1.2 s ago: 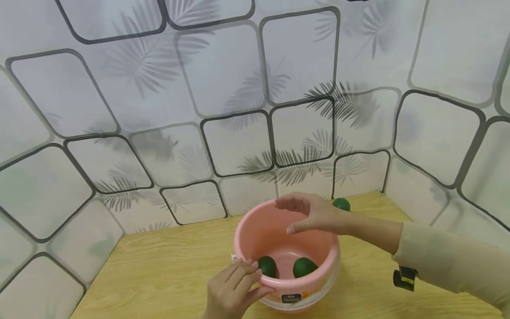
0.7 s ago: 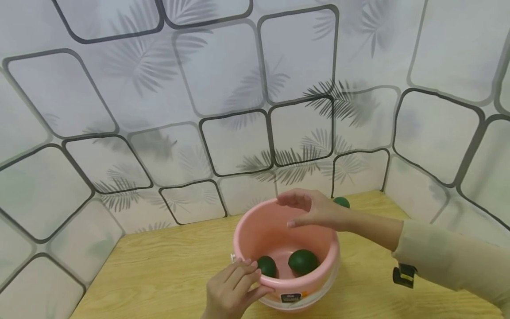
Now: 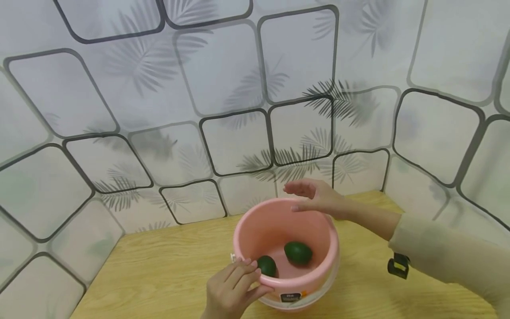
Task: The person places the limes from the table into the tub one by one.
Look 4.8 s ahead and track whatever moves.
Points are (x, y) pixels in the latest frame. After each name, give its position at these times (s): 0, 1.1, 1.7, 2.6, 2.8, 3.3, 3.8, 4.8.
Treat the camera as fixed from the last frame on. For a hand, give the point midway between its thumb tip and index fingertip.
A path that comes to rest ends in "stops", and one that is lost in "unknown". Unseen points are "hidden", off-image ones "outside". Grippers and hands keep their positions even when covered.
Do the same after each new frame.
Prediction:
right hand: (288, 197) (300, 184) (310, 184) (320, 186) (321, 186) (322, 188) (328, 188) (334, 198)

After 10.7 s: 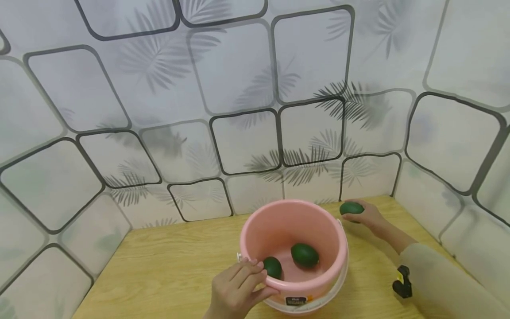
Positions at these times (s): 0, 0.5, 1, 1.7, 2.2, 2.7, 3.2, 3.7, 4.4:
dark green lime: (351, 209) (351, 208) (349, 206) (349, 206) (346, 206) (345, 205) stops
right hand: (343, 207) (344, 207) (341, 206) (340, 206) (337, 206) (336, 206) (336, 204) stops

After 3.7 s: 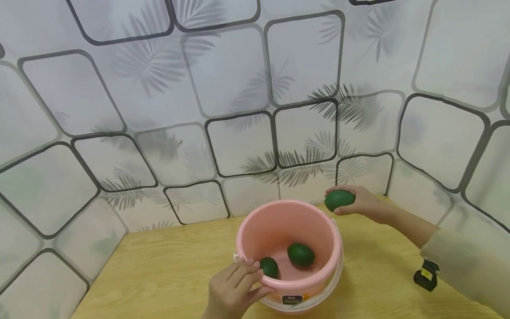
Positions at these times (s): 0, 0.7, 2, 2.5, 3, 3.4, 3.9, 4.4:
dark green lime: (339, 200) (337, 201) (320, 210) (313, 221) (306, 230) (299, 237) (280, 254) (280, 254)
right hand: (330, 202) (327, 203) (311, 214) (303, 224) (297, 235) (290, 242) (290, 229) (295, 226)

